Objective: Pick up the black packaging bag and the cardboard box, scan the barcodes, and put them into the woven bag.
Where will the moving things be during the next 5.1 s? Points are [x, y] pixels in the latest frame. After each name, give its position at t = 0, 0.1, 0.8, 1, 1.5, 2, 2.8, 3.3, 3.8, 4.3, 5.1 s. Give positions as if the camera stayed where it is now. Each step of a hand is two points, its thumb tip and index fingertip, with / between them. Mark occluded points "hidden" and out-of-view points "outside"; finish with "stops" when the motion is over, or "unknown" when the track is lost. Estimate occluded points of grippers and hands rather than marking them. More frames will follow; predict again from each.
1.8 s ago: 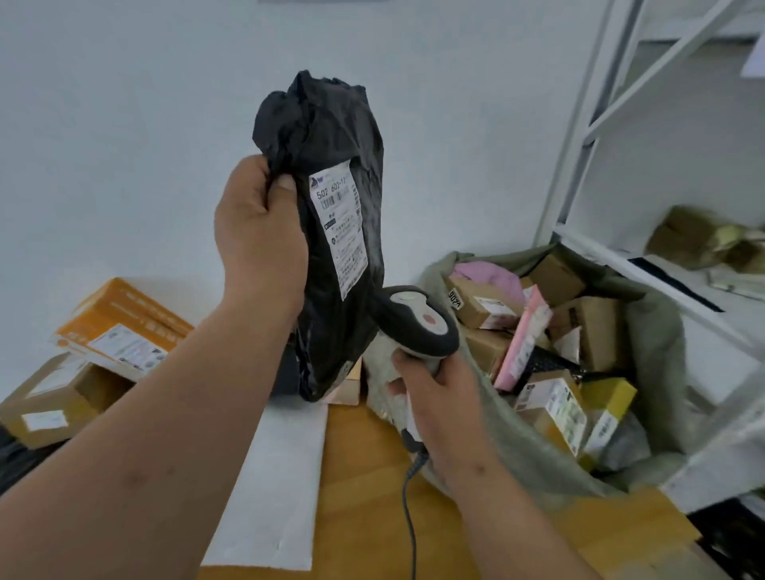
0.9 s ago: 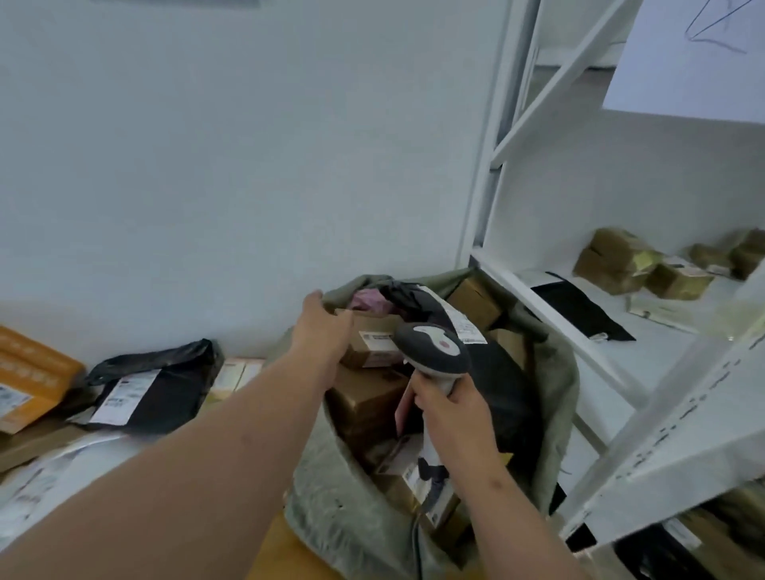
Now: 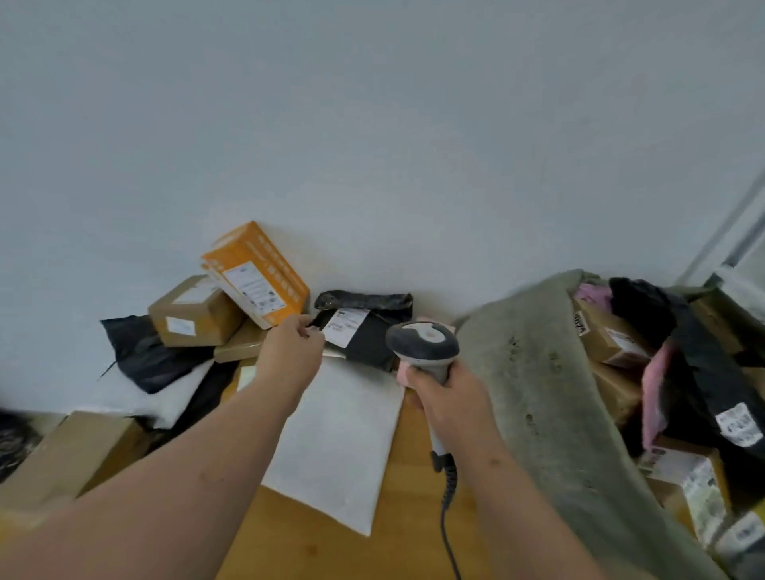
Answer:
barcode scanner: [426, 356] [387, 364] [200, 390] [161, 399] [123, 422] [206, 389] [318, 400] [308, 416] [331, 424] [348, 405] [654, 388]
brown cardboard box with yellow tape: [74, 460] [74, 460] [67, 438] [56, 458] [52, 448] [117, 387] [247, 412] [217, 356] [239, 356] [266, 336] [599, 265]
left hand: [316, 328]/[308, 314] [278, 346]/[273, 333] [99, 457]/[60, 426] [73, 477]/[36, 440] [75, 472]/[26, 435] [78, 398]/[126, 407] [221, 439]/[221, 412] [219, 403]/[190, 364] [241, 402]/[209, 364] [264, 379]/[238, 334] [571, 323]/[546, 240]
right hand: [406, 368]/[412, 373] [366, 377]/[374, 382] [189, 407]/[195, 405] [145, 416]/[155, 417] [102, 435]/[111, 437] [186, 389]/[193, 390] [299, 404]/[305, 401] [294, 439]/[295, 444] [317, 448]/[316, 456] [330, 424]/[334, 417] [632, 390]/[631, 383]

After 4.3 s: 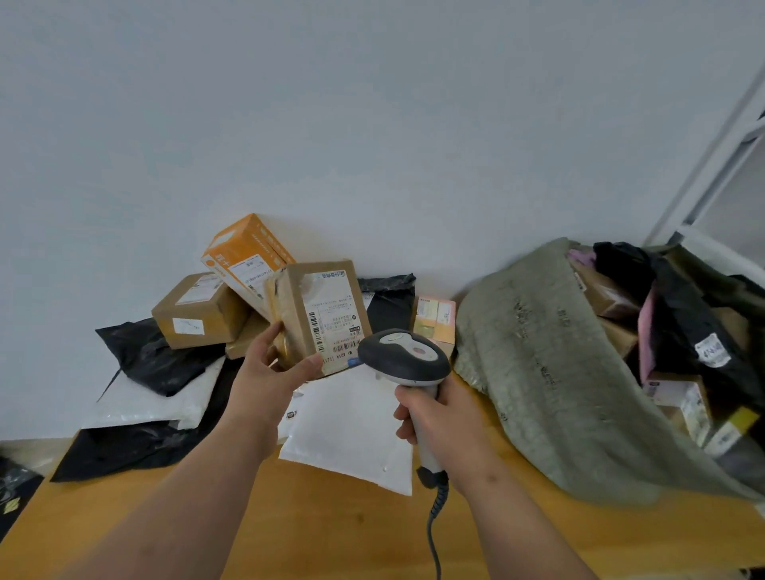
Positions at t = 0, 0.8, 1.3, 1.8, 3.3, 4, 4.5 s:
barcode scanner: [410, 370] [669, 324] outside [756, 317] [345, 304] [275, 234] [276, 234]
brown cardboard box with yellow tape: [319, 317] [577, 228] [709, 216] [671, 281] hidden hidden hidden
orange cardboard box: [249, 257] [249, 257] [249, 257] [249, 257] [249, 257] [258, 270] [264, 269]
left hand: [319, 358]/[282, 319] [595, 277]/[569, 207] [694, 257]/[737, 197] [661, 301]/[679, 283] [262, 335]/[251, 320] [222, 238]/[211, 233] [242, 246]/[224, 244]
right hand: [396, 388]/[398, 382] [652, 328]/[649, 322] [758, 314]/[757, 313] [733, 321]/[729, 321] [336, 314]/[338, 316] [262, 237]/[273, 240] [262, 236]/[275, 233]

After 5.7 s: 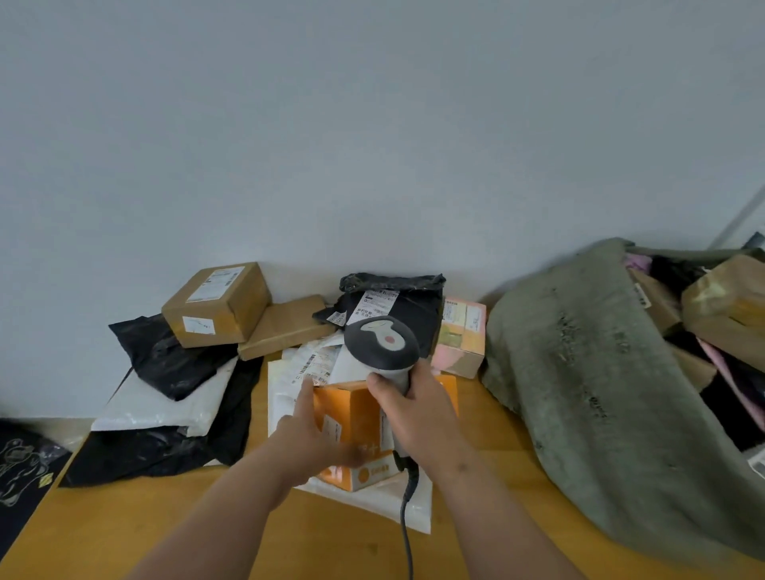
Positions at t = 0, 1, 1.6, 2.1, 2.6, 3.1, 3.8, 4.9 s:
barcode scanner: [386, 356] [401, 403] [469, 417] [580, 436] [659, 440] [750, 442] outside outside
orange cardboard box: [371, 431] [348, 351] [355, 350] [385, 357] [436, 314] [564, 249] outside outside
left hand: [368, 460]/[312, 378] [293, 447]/[280, 410] [331, 471]/[302, 423] [419, 498]/[366, 442] [487, 434]/[391, 355] [624, 381]/[516, 260] outside outside
right hand: [369, 369]/[377, 360] [379, 412]/[377, 418] [446, 423]/[421, 427] [556, 441]/[518, 458] [631, 446]/[610, 455] [714, 442]/[695, 443] outside outside

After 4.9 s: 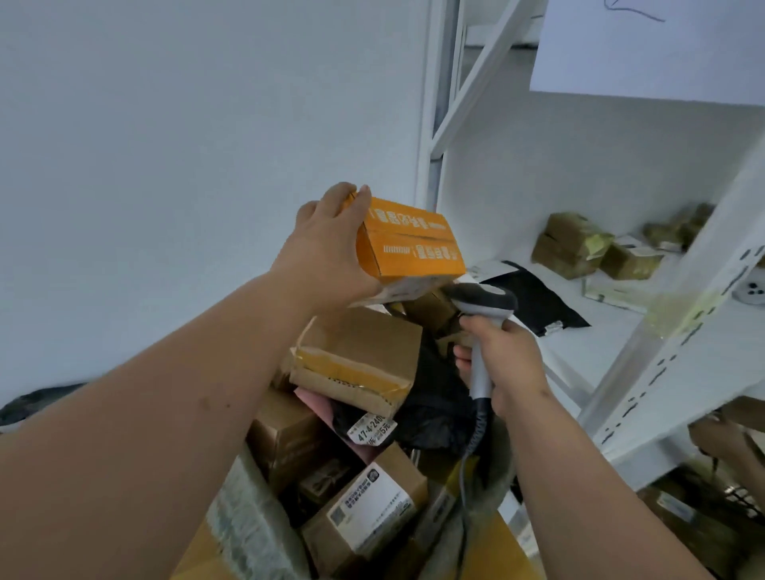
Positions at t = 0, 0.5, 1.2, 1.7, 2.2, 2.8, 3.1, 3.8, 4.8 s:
barcode scanner: [482, 311] [436, 278] [433, 296] [317, 390] [37, 556] outside [37, 455] [94, 444] outside
orange cardboard box: [404, 248] [405, 296] [390, 279] stops
flat black packaging bag: [36, 404] [36, 404] [36, 404] [36, 404] [36, 404] [36, 404] [36, 404] [64, 420] outside
left hand: [386, 279]/[364, 182] [364, 287]/[371, 251] [299, 293]/[311, 275] [225, 381]/[236, 360] outside outside outside [17, 454]/[40, 445] outside
right hand: [462, 317]/[468, 320] [419, 287]/[424, 286] [415, 304]/[421, 307] [295, 407]/[306, 411] outside outside [20, 469]/[25, 465] [75, 460]/[81, 457] outside

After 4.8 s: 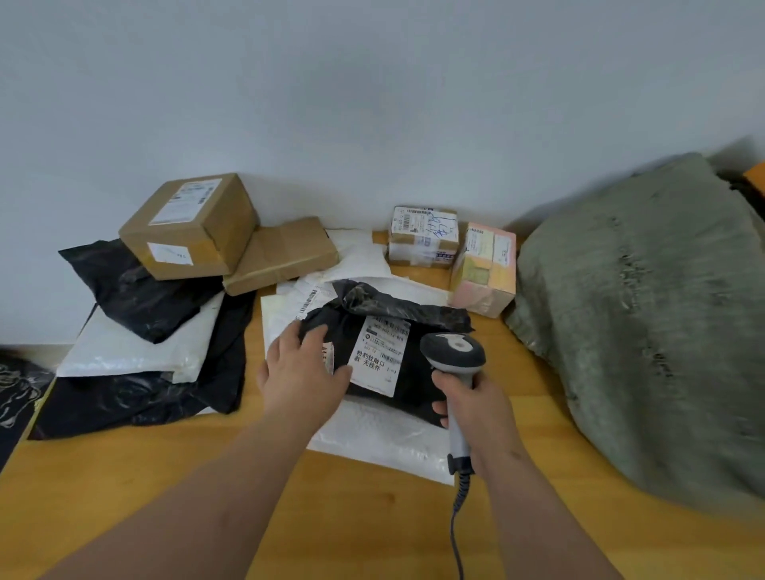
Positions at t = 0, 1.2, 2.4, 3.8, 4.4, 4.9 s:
barcode scanner: [454, 362] [454, 304] [447, 328] [493, 398] outside outside
flat black packaging bag: [385, 349] [393, 360] [345, 282] [357, 267] [565, 101] outside
left hand: [348, 360]/[320, 319] [349, 336]/[366, 327] [293, 306]/[308, 292] [290, 321]/[305, 302] [660, 144]/[642, 111] outside
right hand: [434, 370]/[441, 371] [439, 309]/[441, 308] [437, 341]/[428, 352] [475, 417]/[458, 419] outside outside

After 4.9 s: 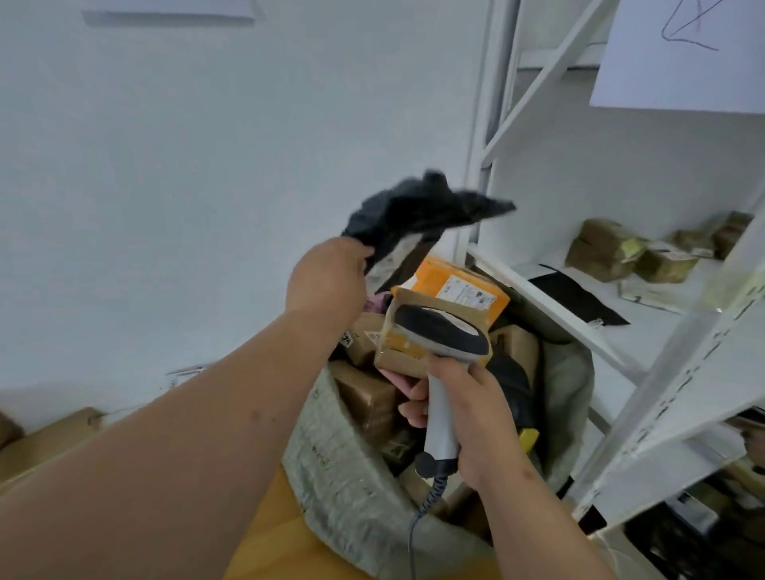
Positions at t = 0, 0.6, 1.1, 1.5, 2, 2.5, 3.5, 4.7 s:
barcode scanner: [441, 349] [404, 344] [193, 426] [86, 481] [107, 523] [131, 500] [169, 513] [124, 498]
flat black packaging bag: [412, 227] [417, 294] [417, 294] [417, 294] [417, 294] [417, 294] [417, 294] hidden
large white bubble mailer: [178, 556] [178, 556] [178, 556] [178, 556] [178, 556] [135, 510] [174, 543] [176, 558]
left hand: [354, 259]/[366, 245] [309, 312]/[316, 301] [110, 409]/[119, 389] outside outside/[43, 577] outside/[36, 494] outside/[19, 574] [15, 579]/[18, 554]
right hand: [423, 360]/[421, 361] [387, 360]/[385, 364] [174, 449]/[173, 456] [64, 500]/[71, 506] [83, 546]/[90, 551] [105, 522]/[115, 522] [145, 533]/[152, 547] [105, 518]/[106, 524]

